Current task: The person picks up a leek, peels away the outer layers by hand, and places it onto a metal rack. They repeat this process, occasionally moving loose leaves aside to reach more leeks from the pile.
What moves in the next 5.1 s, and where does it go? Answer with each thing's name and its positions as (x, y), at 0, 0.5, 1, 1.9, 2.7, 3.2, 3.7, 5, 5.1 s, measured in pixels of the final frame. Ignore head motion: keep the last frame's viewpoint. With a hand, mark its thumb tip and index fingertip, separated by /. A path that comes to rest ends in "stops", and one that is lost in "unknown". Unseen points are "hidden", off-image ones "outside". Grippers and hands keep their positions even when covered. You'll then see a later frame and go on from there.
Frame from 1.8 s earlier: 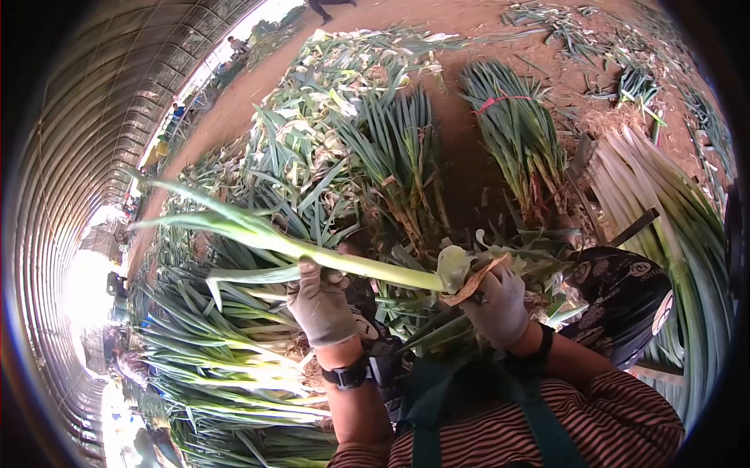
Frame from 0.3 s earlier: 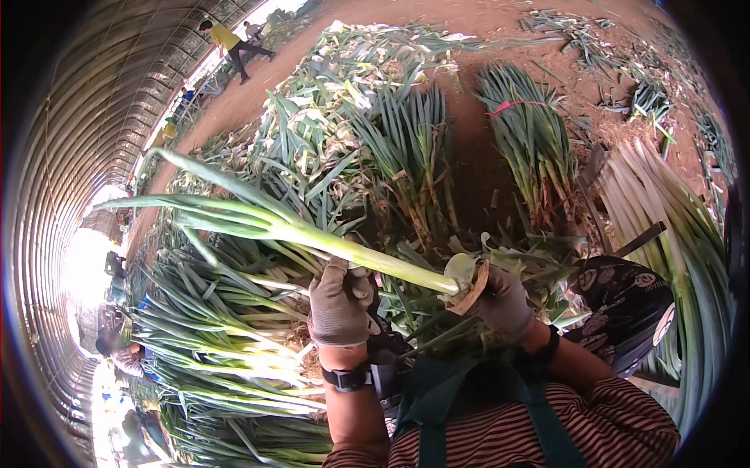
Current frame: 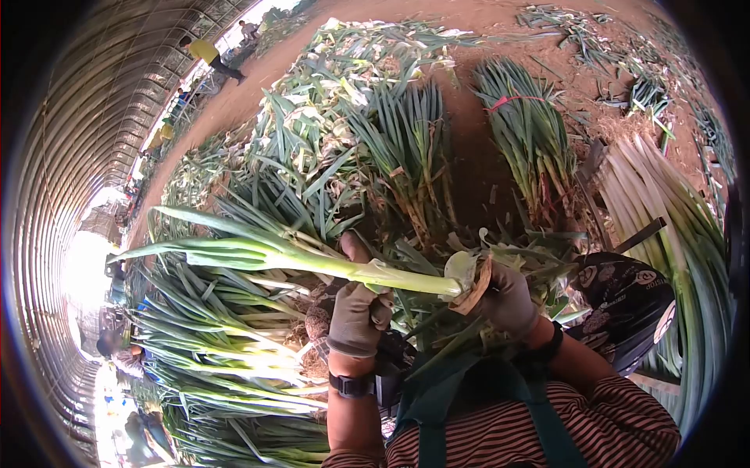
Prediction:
thick leek: (311, 262) (312, 264) (317, 268) (295, 249) (295, 233) (299, 260) (311, 271) (306, 351) (306, 352)
left hand: (379, 279)/(385, 282) (423, 308)/(419, 306) (337, 284)/(347, 276) (351, 282)/(361, 282) (367, 296)/(366, 279) (380, 300)/(393, 291) (374, 307)/(389, 310) (344, 338)/(337, 332) (338, 339)/(332, 334)
right hand: (463, 299)/(461, 275) (459, 305)/(466, 281) (466, 309)/(472, 292) (449, 323)/(448, 300) (446, 328)/(442, 302) (444, 330)/(445, 300) (450, 328)/(451, 293) (383, 316)/(376, 308) (387, 306)/(383, 301)

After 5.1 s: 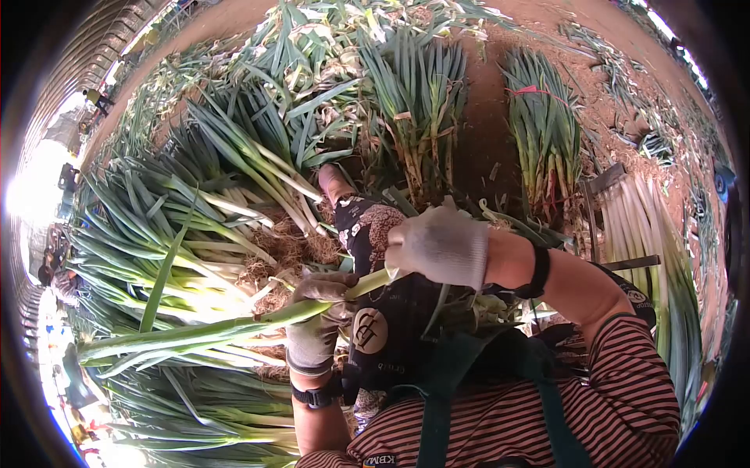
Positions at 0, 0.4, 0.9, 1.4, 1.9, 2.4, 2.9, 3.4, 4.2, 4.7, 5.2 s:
thick leek: (293, 314) (338, 289) (308, 251) (370, 240) (404, 255) (345, 236) (303, 285) (295, 312) (306, 318) (313, 317) (318, 329)
left hand: (347, 300)/(336, 292) (329, 295)/(320, 280) (228, 249)/(260, 242) (300, 185)/(316, 196) (277, 193)/(296, 201) (257, 223)/(267, 220) (324, 275)/(301, 266) (325, 295)/(294, 289) (314, 317)/(285, 309) (292, 338)/(270, 327) (325, 326)/(309, 321)
right hand: (411, 265)/(408, 257) (516, 190)/(516, 187) (424, 279)/(394, 204) (498, 303)/(486, 334) (611, 389)/(611, 384) (572, 337)/(572, 318) (421, 266)/(423, 236) (358, 220)/(364, 202) (445, 219)/(440, 226) (553, 178)/(544, 191) (352, 277)/(360, 250)

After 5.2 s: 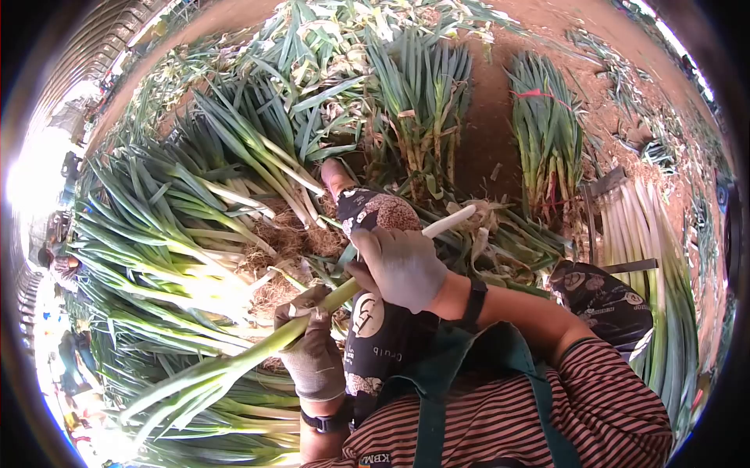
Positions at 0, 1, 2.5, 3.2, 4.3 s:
thick leek: (314, 314) (332, 332) (352, 334) (340, 331) (151, 296)
left hand: (321, 311)/(306, 304) (339, 359)/(323, 360) (362, 376)/(354, 365) (298, 363)/(287, 372) (107, 290)/(112, 290)
right hand: (350, 263)/(359, 237) (378, 238)/(380, 212) (410, 290)/(410, 285) (517, 203)/(513, 206) (538, 199)/(554, 151)

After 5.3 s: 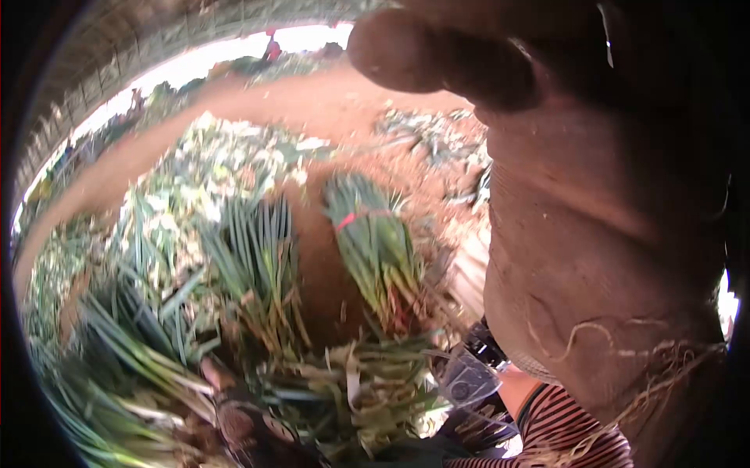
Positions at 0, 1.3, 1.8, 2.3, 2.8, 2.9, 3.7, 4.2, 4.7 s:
long leafy leek: hidden (225, 300) (224, 296) (184, 345) (183, 374) (182, 387) (138, 389) (139, 398) (163, 409)

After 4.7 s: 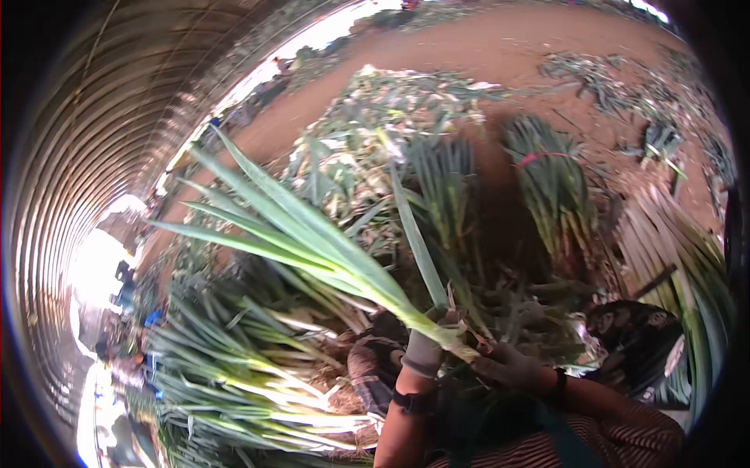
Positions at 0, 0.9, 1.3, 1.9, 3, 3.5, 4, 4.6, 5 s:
long leafy leek: (357, 275) (468, 241) (468, 272) (430, 286) (369, 330) (354, 338) (352, 338) (325, 384) (265, 423)
left hand: (455, 318)/(458, 311) (459, 335)/(455, 338) (432, 362)/(435, 352) (455, 356)/(455, 361) (328, 318)/(346, 317) (319, 321)/(337, 317) (318, 329)/(336, 327) (282, 373)/(302, 365) (230, 418)/(247, 412)
right hand: (476, 363)/(476, 375) (498, 338)/(495, 341) (501, 339)/(491, 342) (490, 347)/(479, 363) (491, 378)/(487, 370) (540, 371)/(529, 344) (449, 378)/(468, 381) (474, 343)/(488, 335) (497, 332)/(501, 327)

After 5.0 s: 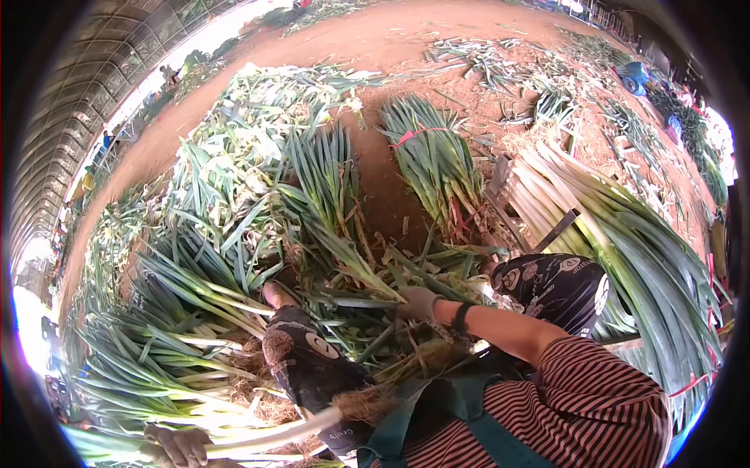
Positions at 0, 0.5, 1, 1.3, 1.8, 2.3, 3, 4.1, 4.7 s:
long leafy leek: (187, 449) (244, 344) (246, 351) (236, 360) (284, 338) (299, 327) (266, 305) (235, 329) (239, 328)
slender leek: (357, 267) (286, 290) (261, 315) (243, 325) (286, 283) (293, 244) (280, 299) (274, 320) (274, 324)
left hand: (153, 449)/(163, 439) (273, 320)/(277, 313) (273, 330)/(275, 329) (251, 336)/(252, 324) (298, 321)/(302, 314) (336, 318)/(343, 323) (290, 287)/(281, 276) (252, 315)/(256, 314) (267, 315)/(268, 317)
right hand: (396, 309)/(400, 304) (382, 357)/(371, 331) (373, 312)/(383, 307) (382, 319)/(376, 291) (378, 344)/(381, 342) (379, 271)/(393, 259) (355, 306)/(357, 288) (459, 322)/(453, 305) (314, 322)/(318, 313)

